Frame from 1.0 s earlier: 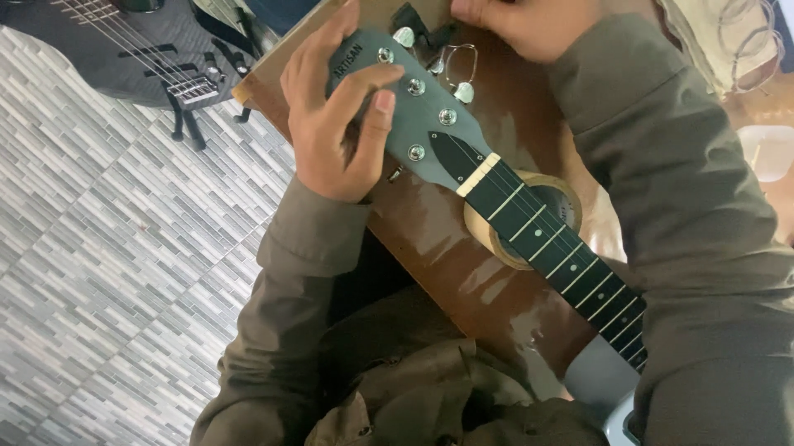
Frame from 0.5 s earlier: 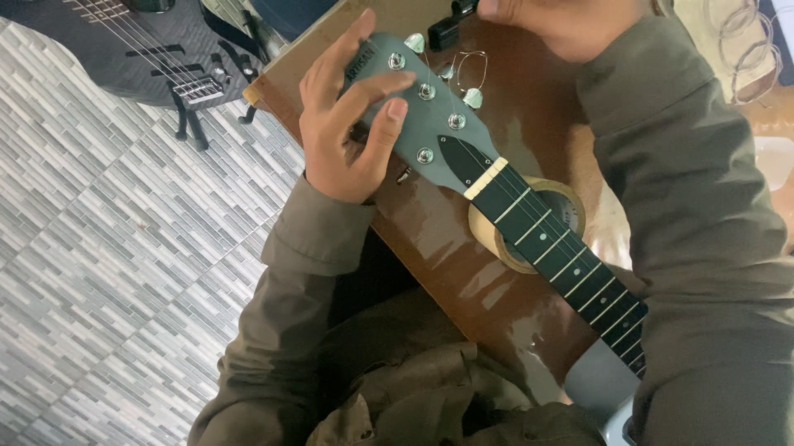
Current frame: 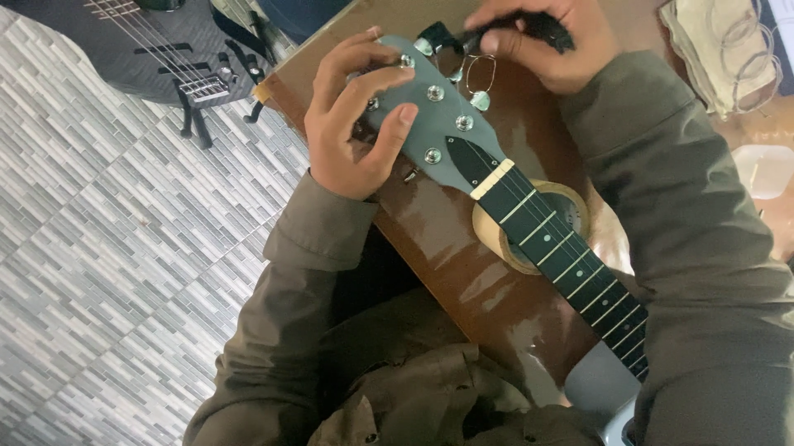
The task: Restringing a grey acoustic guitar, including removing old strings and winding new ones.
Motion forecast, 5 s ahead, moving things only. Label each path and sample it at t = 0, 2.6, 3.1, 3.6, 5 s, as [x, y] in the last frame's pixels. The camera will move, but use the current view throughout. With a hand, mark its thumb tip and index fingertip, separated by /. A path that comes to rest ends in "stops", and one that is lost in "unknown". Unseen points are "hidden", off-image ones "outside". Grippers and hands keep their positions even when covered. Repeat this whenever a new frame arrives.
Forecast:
black string winder: [490, 32] [473, 16] [490, 9] [507, 2] [604, 94]
left hand: [407, 101]/[409, 76] [404, 95]/[421, 87] [404, 96]/[421, 84] [413, 95]/[398, 51] [393, 47]/[405, 48]
right hand: [490, 46]/[475, 25] [457, 22]/[460, 17] unknown

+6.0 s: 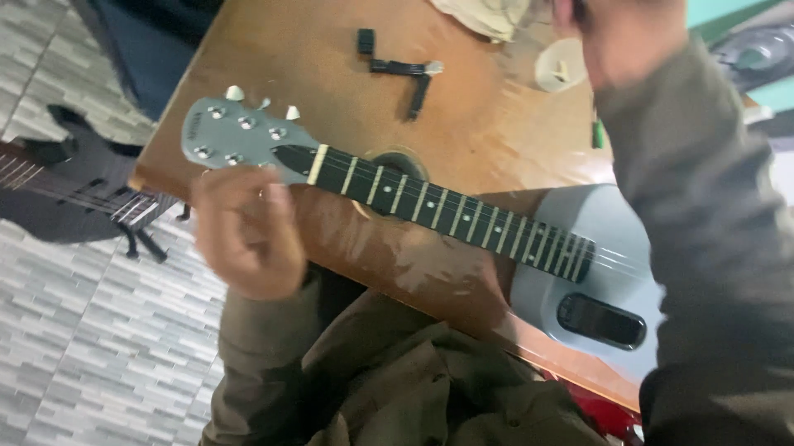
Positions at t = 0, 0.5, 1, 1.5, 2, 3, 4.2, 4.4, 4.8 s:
new guitar string: hidden [652, 324] [687, 348] [672, 342] [647, 325] [633, 305] [620, 285] [618, 288] [627, 295]
left hand: [273, 181]/[275, 173] [655, 279]/[698, 274] [710, 330]/[730, 331] [682, 321]/[696, 329] [667, 304]/[665, 312] [646, 283]/[644, 288] [617, 281]/[612, 251] [613, 284]/[615, 276] [625, 326]/[638, 324]

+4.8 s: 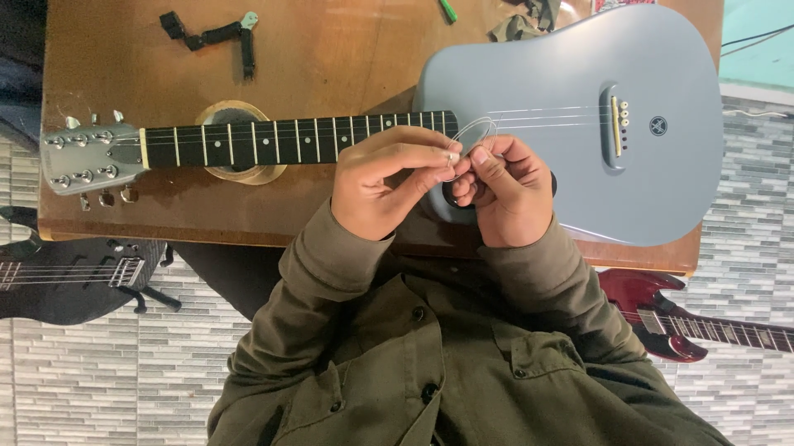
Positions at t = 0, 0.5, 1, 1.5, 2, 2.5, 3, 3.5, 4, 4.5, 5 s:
new guitar string: [469, 141] [455, 146] [454, 141] [435, 162] [439, 141] [418, 146] [426, 161] [420, 212] outside outside [302, 8]
left hand: [450, 167]/[451, 158] [433, 145]/[413, 118] [424, 152]/[420, 152] [416, 135]/[377, 108] [407, 130]/[424, 136] [396, 123]/[420, 127] [410, 138]/[429, 144] [413, 182]/[427, 174] outside outside/[268, 3] [284, 21]/[278, 41]
right hand: [480, 152]/[473, 154] [475, 157]/[473, 163] [477, 150]/[472, 155] [456, 173]/[454, 176] [477, 155]/[465, 152] [467, 166]/[458, 176] [589, 137]/[546, 149] [637, 149]/[586, 178] [447, 33]/[420, 39] outside outside

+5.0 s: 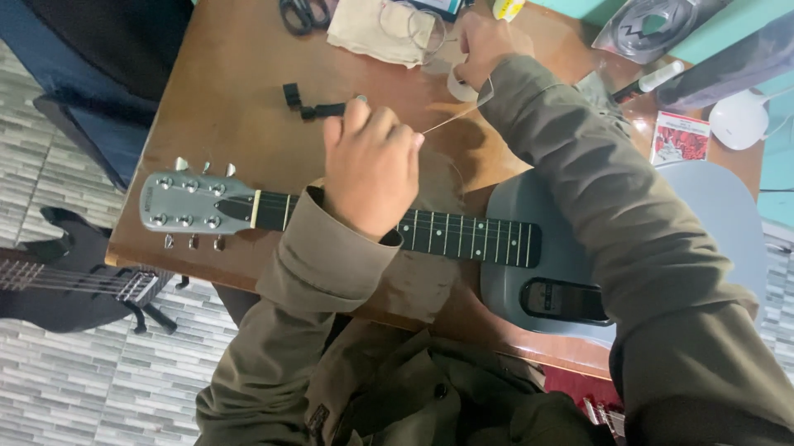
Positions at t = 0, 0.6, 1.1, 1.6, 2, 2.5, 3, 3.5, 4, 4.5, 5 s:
new guitar string: [434, 128] [458, 146] [464, 149] [466, 176] [634, 210] [693, 224] [696, 240] [681, 230] [687, 228] [676, 211] [665, 178]
white bridge pin: hidden hidden hidden hidden [769, 245] [756, 277] [742, 271] [749, 275] [758, 286] [733, 278] [734, 272]
left hand: [416, 135]/[402, 146] [437, 154]/[433, 163] [441, 158]/[442, 159] [542, 180]/[543, 187] [696, 228]/[681, 231] [746, 244]/[733, 246] [745, 257]/[738, 258] [742, 254]/[731, 255] [751, 249]/[729, 253] [748, 260]/[763, 258] [727, 230]/[727, 254]
right hand: [470, 69]/[471, 51] [470, 65]/[470, 48] [471, 63]/[469, 42] [632, 106]/[633, 101] [768, 237]/[778, 245] [748, 271]/[760, 278] [731, 268]/[743, 274] [741, 269]/[752, 277] [747, 282]/[749, 282] [726, 275]/[733, 275] [727, 272]/[737, 270]

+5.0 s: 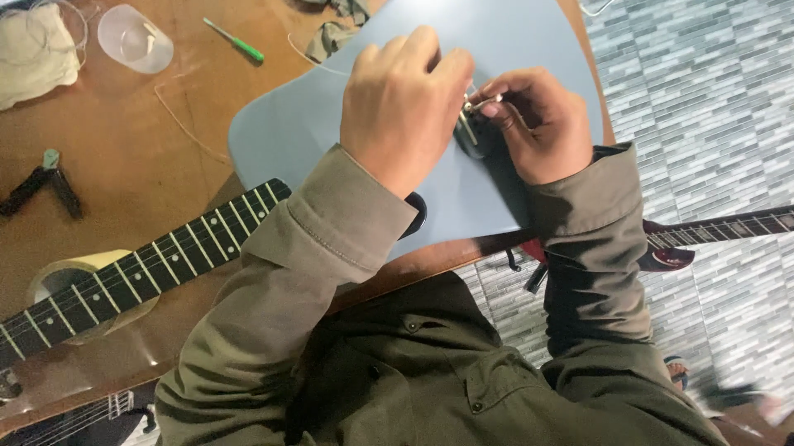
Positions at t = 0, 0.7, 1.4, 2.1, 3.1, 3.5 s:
new guitar string: [308, 59] [309, 65] [309, 70] [318, 79] [313, 83] [307, 87]
white bridge pin: [490, 100] [495, 98] [496, 99] [477, 104] [469, 115] [465, 112]
left hand: [431, 66]/[438, 100] [444, 71]/[437, 103] [443, 82]/[437, 111] [450, 88]/[440, 115] [430, 105]/[442, 119] [417, 106]/[429, 123]
right hand: [485, 104]/[490, 96] [491, 97]/[499, 94] [493, 98]/[500, 95] [481, 107]/[482, 99] [481, 112]/[470, 116] [481, 119]/[466, 116]

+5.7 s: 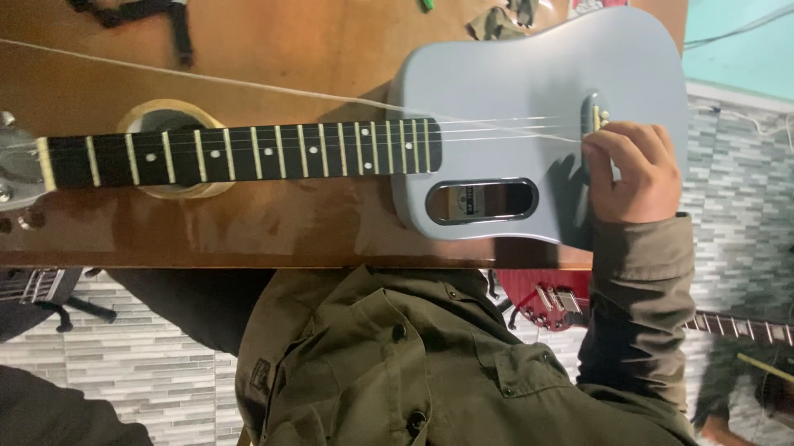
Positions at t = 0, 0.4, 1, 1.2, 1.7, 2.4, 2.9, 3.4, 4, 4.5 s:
new guitar string: [285, 90] [179, 136] [98, 163] [93, 160] [8, 164] outside outside outside outside outside
right hand: [596, 139]/[587, 141] [476, 123]/[462, 135] [275, 150]/[257, 160] [264, 150]/[239, 159] outside outside outside outside outside outside

